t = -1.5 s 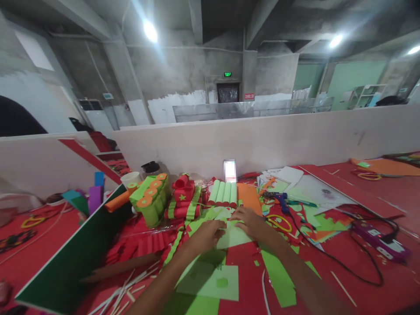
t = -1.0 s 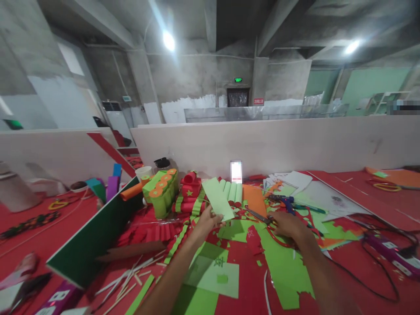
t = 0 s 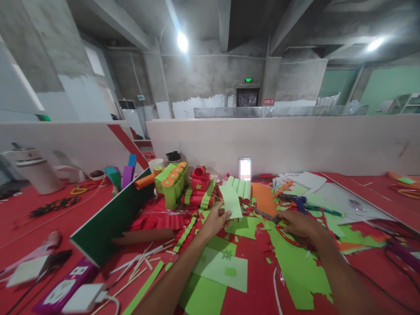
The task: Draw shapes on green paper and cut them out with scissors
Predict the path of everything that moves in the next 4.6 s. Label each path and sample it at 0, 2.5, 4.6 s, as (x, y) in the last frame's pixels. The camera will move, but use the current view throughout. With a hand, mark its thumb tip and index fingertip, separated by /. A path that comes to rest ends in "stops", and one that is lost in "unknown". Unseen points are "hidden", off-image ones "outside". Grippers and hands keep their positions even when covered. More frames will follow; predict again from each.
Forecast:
red-handled scissors: (276, 220) (245, 222) (240, 222)
light green paper sheet: (231, 201) (228, 183) (211, 192)
left hand: (234, 212)/(232, 204) (228, 200)/(223, 200) (228, 201)/(224, 203)
right hand: (286, 231)/(277, 222) (238, 225)/(238, 219) (237, 217)/(234, 222)

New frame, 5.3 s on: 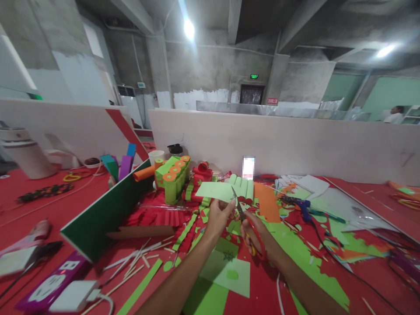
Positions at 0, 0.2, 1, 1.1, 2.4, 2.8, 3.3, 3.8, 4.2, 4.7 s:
light green paper sheet: (216, 191) (216, 190) (218, 185) (219, 185) (240, 194) (246, 197) (246, 196) (245, 196) (242, 196) (238, 198)
right hand: (242, 220)/(237, 221) (241, 221)/(237, 220) (243, 223)/(243, 224) (245, 223)/(245, 224) (247, 222)/(247, 226) (248, 222)/(246, 225) (248, 223)/(244, 225) stops

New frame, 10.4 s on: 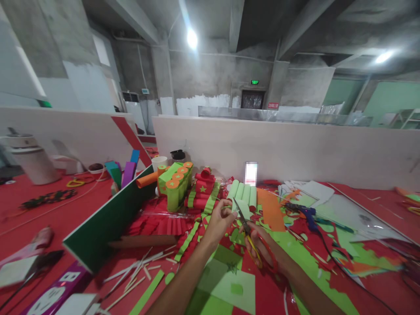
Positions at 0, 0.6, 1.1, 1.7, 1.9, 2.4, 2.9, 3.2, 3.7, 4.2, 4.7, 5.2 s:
red-handled scissors: (250, 234) (248, 233) (248, 233) (251, 230) (251, 231) (253, 232) (254, 232) (259, 234) (260, 234) (260, 235) (263, 228) (262, 223)
light green paper sheet: (242, 209) (239, 208) (239, 206) (240, 204) (240, 204) (242, 207) (243, 200) (248, 199) (244, 211) (244, 220) (245, 219) (243, 211)
left hand: (238, 213)/(233, 208) (238, 213)/(231, 207) (238, 213)/(232, 207) (238, 212)/(233, 207) (236, 211)/(233, 210) (236, 210)/(233, 208) (236, 210)/(234, 200) (237, 213)/(234, 198) (237, 214)/(234, 199) (238, 218)/(235, 205) (240, 217)/(235, 210) (251, 229)/(248, 233)
right hand: (251, 231)/(240, 230) (249, 231)/(238, 231) (247, 228)/(238, 230) (244, 228)/(239, 229) (245, 227)/(240, 229) (247, 230)/(242, 232) (251, 230)/(246, 237) (253, 232)/(250, 238) (257, 232)/(254, 242) (255, 234)/(254, 245) (260, 226)/(260, 237) (251, 234)/(252, 222)

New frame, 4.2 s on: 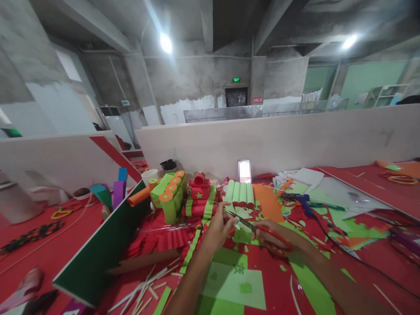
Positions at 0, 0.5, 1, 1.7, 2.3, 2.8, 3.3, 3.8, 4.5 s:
red-handled scissors: (259, 231) (261, 224) (259, 218) (263, 217) (261, 219) (262, 227) stops
light green paper sheet: (240, 220) (240, 220) (236, 212) stops
small green paper cutout: hidden hidden (249, 227) (250, 220) (243, 217) (235, 215) stops
left hand: (236, 218)/(232, 206) (237, 217)/(232, 211) (250, 227)/(248, 231) (252, 222)/(246, 227) (243, 215)/(240, 222) (235, 212)/(233, 219) (238, 215)/(237, 221) stops
right hand: (254, 231)/(255, 241) (258, 222)/(259, 232) (250, 231)/(251, 219) (253, 222)/(254, 210) (254, 218)/(252, 214) (257, 231)/(254, 231) stops

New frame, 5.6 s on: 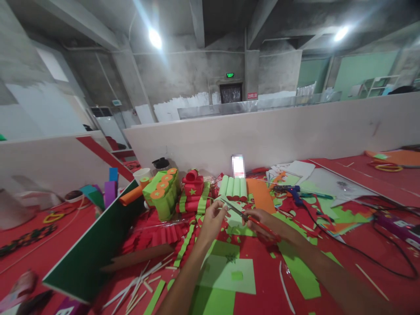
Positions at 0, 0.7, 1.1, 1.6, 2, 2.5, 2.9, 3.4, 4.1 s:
red-handled scissors: (251, 220) (248, 221) (247, 222) (246, 221) (250, 209) (250, 210) (252, 208) (250, 209) (245, 219)
small green paper cutout: (227, 208) (228, 209) (227, 209) (227, 209) (237, 215) (237, 218) (239, 217) (235, 212) (226, 205)
left hand: (228, 207)/(226, 212) (229, 207)/(230, 210) (228, 206)/(229, 212) (227, 207)/(228, 213) (235, 214)/(234, 222) (239, 220)/(237, 225) (238, 217)/(236, 222) (234, 211)/(232, 216) (228, 206)/(224, 210)
right hand: (244, 223)/(245, 226) (242, 219)/(238, 225) (243, 219)/(236, 223) (241, 219)/(238, 227) (240, 214)/(242, 210) (241, 220)/(241, 210) (241, 214)/(243, 206) (242, 214)/(242, 208) (238, 225)/(236, 223)

